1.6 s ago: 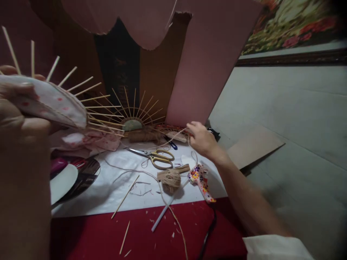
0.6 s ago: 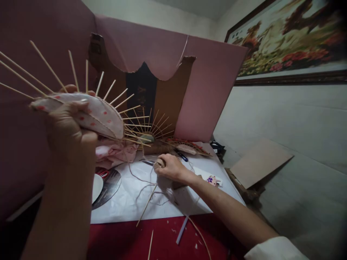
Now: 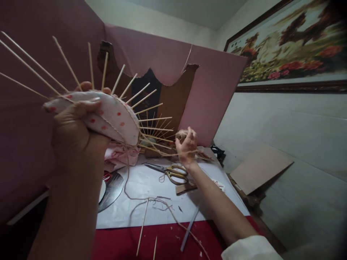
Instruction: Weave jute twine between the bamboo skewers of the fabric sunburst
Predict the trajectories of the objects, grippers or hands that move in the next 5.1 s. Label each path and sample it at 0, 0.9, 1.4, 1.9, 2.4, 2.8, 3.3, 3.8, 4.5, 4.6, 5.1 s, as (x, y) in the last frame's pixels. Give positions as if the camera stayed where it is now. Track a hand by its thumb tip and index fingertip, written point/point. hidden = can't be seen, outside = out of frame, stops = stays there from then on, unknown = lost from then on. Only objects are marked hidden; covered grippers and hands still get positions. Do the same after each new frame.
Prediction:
pink dotted fabric sunburst with bamboo skewers: (103, 117) (141, 135) (160, 141) (156, 140) (165, 145) (155, 140) (157, 138) (156, 140) (152, 138) stops
ball of jute twine: (182, 136) (165, 159) stops
strand of jute twine: (165, 154) (168, 146) (180, 139) (187, 143) (207, 128) (200, 136) (169, 167) (184, 163) (198, 135) (194, 141) (166, 168)
left hand: (102, 105)/(86, 88) (149, 121)/(146, 105) (165, 131)/(166, 116) (159, 130)/(158, 116) (164, 140)/(167, 128) (156, 133)/(158, 120) (157, 128)/(157, 115) (157, 128)/(155, 115) (154, 126)/(153, 114) (153, 126)/(152, 113) (152, 125)/(151, 111)
right hand: (174, 141)/(182, 130) (170, 142)/(172, 143) (182, 137)/(183, 143) (188, 142)/(190, 148) (209, 127)/(207, 131) (202, 135)/(203, 142) (180, 174)/(178, 179) (192, 166)/(189, 169) (200, 135)/(199, 140) (197, 141)/(196, 147) (177, 176)/(173, 180)

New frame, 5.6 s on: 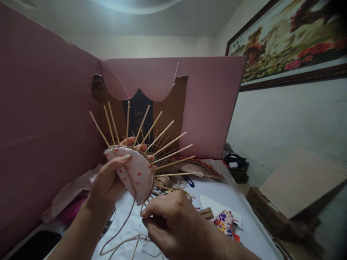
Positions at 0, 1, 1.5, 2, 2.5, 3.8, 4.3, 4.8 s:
pink dotted fabric sunburst with bamboo skewers: (133, 172) (123, 169) (131, 169) (131, 170) (139, 161) (124, 158) (118, 158) (118, 158)
strand of jute twine: (142, 212) (170, 179) (148, 199) (143, 201) (147, 191) (152, 188) (179, 175) (163, 180)
left hand: (131, 156)/(132, 140) (116, 151)/(118, 134) (128, 154)/(127, 136) (124, 154)/(124, 138) (135, 150)/(143, 145) (127, 152)/(129, 136) (119, 149)/(121, 135) (119, 150)/(120, 134)
right hand: (152, 225)/(143, 230) (173, 177)/(174, 184) (154, 207)/(149, 214) (145, 216)/(141, 203) (153, 202)/(147, 196) (160, 196)/(155, 201) (182, 175)/(179, 184) (165, 180)/(166, 190)

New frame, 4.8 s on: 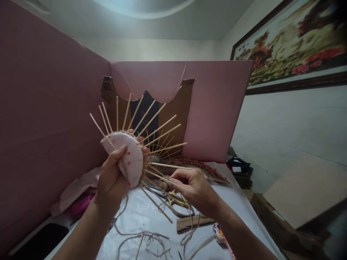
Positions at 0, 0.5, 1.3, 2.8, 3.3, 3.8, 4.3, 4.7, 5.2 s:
pink dotted fabric sunburst with bamboo skewers: (126, 156) (122, 154) (124, 155) (130, 157) (130, 158) (130, 159) (130, 159) (130, 159) (137, 162)
strand of jute twine: (169, 179) (179, 178) (156, 202) (201, 178) (207, 182) (207, 182) (206, 181) (200, 175) (163, 177)
left hand: (127, 148)/(129, 132) (124, 145)/(124, 131) (126, 146)/(125, 133) (131, 150)/(132, 134) (131, 151)/(132, 133) (132, 153)/(133, 134) (131, 152)/(132, 133) (131, 153)/(132, 134) (139, 155)/(141, 137)
right hand: (171, 180)/(171, 189) (180, 178)/(180, 189) (161, 208)/(164, 223) (203, 179)/(205, 191) (209, 182)/(213, 197) (210, 183)/(214, 197) (208, 181)/(213, 196) (201, 174)/(208, 188) (165, 185)/(158, 183)

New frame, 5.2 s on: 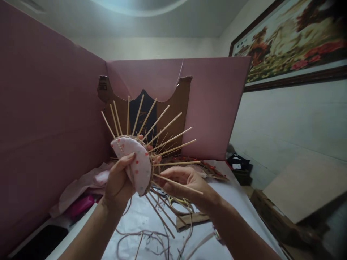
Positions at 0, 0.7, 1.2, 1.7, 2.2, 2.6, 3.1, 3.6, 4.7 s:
strand of jute twine: (160, 176) (166, 169) (162, 174) (162, 175) (161, 175) (162, 175) (167, 172) stops
left hand: (137, 155)/(138, 137) (138, 154)/(141, 138) (141, 155)/(143, 137) (140, 154)/(143, 137) (139, 155)/(143, 139) (138, 155)/(142, 138) (136, 157)/(140, 137) (139, 160)/(142, 142) (141, 171)/(141, 151)
right hand: (162, 184)/(156, 182) (165, 171)/(169, 171) (159, 178)/(165, 182) (159, 183)/(165, 183) (162, 182)/(165, 181) (163, 179)/(165, 179) (169, 173)/(173, 175) stops

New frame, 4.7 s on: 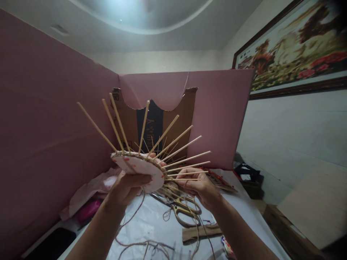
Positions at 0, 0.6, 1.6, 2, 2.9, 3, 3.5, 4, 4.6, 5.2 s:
pink dotted fabric sunburst with bamboo skewers: (141, 169) (146, 187) (145, 191) (144, 184) (151, 169) (152, 170) (153, 171) (150, 170) (149, 171) (154, 180)
strand of jute twine: (176, 180) (189, 169) (193, 171) (192, 169) (185, 171) (184, 172) (180, 176) (187, 170) (211, 161) (220, 154)
left hand: (151, 177)/(151, 157) (148, 195)/(150, 188) (155, 201)/(142, 181) (142, 195)/(145, 186) (151, 162)/(155, 150) (151, 163)/(156, 153) (152, 162)/(157, 157) (153, 164)/(157, 154) (153, 167)/(158, 157) (161, 179)/(163, 169)
right hand: (177, 181)/(180, 183) (191, 170)/(191, 170) (195, 170)/(196, 169) (193, 170)/(194, 169) (184, 170)/(187, 175) (183, 172)/(186, 176) (179, 175)/(183, 179) (188, 169)/(191, 173) (212, 159)/(216, 165) (224, 151)/(234, 161)

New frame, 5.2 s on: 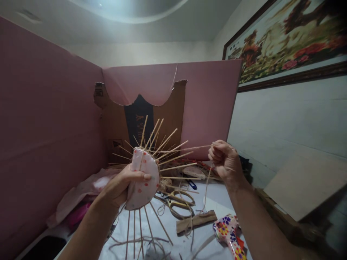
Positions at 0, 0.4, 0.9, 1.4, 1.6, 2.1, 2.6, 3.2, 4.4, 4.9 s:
pink dotted fabric sunburst with bamboo skewers: (143, 178) (147, 185) (150, 191) (151, 195) (150, 194) (149, 195) (150, 199) (159, 205) (159, 199) (159, 195)
strand of jute twine: (209, 147) (221, 142) (214, 143) (194, 151) (179, 165) (168, 176) (172, 179) (175, 171) (170, 167) (169, 169)
left hand: (150, 176)/(153, 166) (155, 188)/(160, 177) (155, 198)/(164, 166) (154, 205)/(162, 187) (153, 203)/(164, 172) (151, 203)/(162, 171) (150, 209)/(163, 176) (162, 213)/(171, 197) (164, 199)/(166, 187) (163, 194)/(166, 183)
right hand: (213, 144)/(222, 153) (223, 141)/(232, 150) (215, 142)/(221, 149) (197, 149)/(196, 149) (191, 163)/(183, 161) (172, 188)/(175, 186) (173, 188)/(176, 187) (183, 175)/(180, 172) (178, 166)/(173, 168) (173, 179)/(171, 173)

